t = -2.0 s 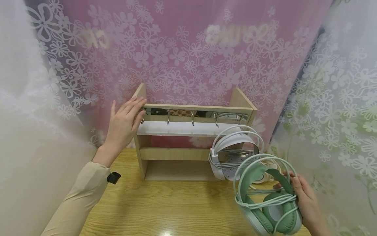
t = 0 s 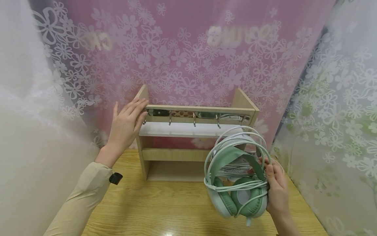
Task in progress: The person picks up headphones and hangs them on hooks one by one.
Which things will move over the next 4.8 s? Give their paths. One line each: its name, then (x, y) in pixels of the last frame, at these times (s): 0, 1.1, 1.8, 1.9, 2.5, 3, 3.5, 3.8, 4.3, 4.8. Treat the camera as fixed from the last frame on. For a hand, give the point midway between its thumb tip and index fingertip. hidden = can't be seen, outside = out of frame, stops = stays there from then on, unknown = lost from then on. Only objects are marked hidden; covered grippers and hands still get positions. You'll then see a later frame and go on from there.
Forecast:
green headphones: (237, 180) (212, 172) (199, 167) (198, 166) (196, 163) (195, 161) (195, 160) stops
right hand: (267, 161) (243, 154) (230, 150) (229, 149) (227, 148) (225, 148) (224, 148) (223, 148) (221, 149) (218, 148)

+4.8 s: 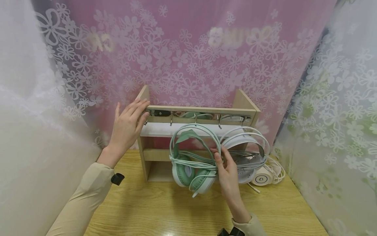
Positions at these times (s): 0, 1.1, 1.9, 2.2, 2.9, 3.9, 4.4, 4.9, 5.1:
right hand: (219, 149) (221, 150) (221, 155) (222, 155) (231, 153) (261, 150) (280, 150) (290, 155) (291, 156)

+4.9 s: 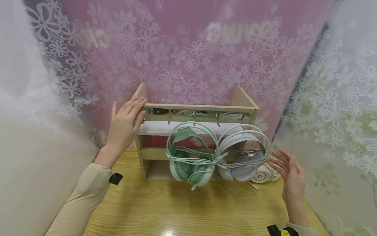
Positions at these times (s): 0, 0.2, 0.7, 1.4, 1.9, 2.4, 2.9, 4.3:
right hand: (289, 153) (290, 154) (289, 153) (288, 163) (292, 169) (285, 169) (283, 171) (281, 171)

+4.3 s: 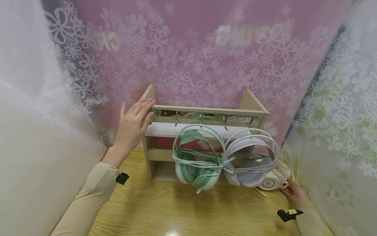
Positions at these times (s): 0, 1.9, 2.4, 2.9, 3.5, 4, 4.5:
cream white headphones: (273, 176) hidden (277, 188) (274, 187) (281, 187) (286, 191) (286, 192)

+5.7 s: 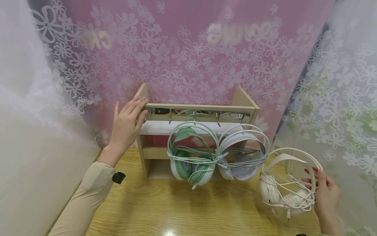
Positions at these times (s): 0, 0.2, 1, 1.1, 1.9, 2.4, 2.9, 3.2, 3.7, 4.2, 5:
cream white headphones: (289, 183) (295, 181) (306, 177) (308, 177) (297, 174) (279, 170) (260, 166) (250, 165) (233, 163) (221, 161) (198, 159)
right hand: (317, 167) (324, 165) (345, 162) (346, 162) (334, 155) (314, 149) (294, 143) (281, 141) (262, 140) (250, 136) (227, 130)

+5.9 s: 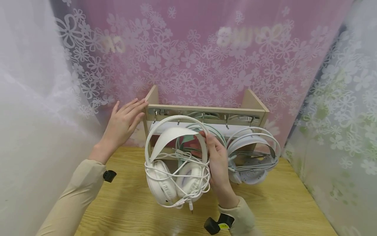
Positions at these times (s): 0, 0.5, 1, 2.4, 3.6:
cream white headphones: (177, 162) (169, 163) (158, 164) (155, 156) hidden
right hand: (208, 133) (199, 136) (188, 137) (178, 137) unknown

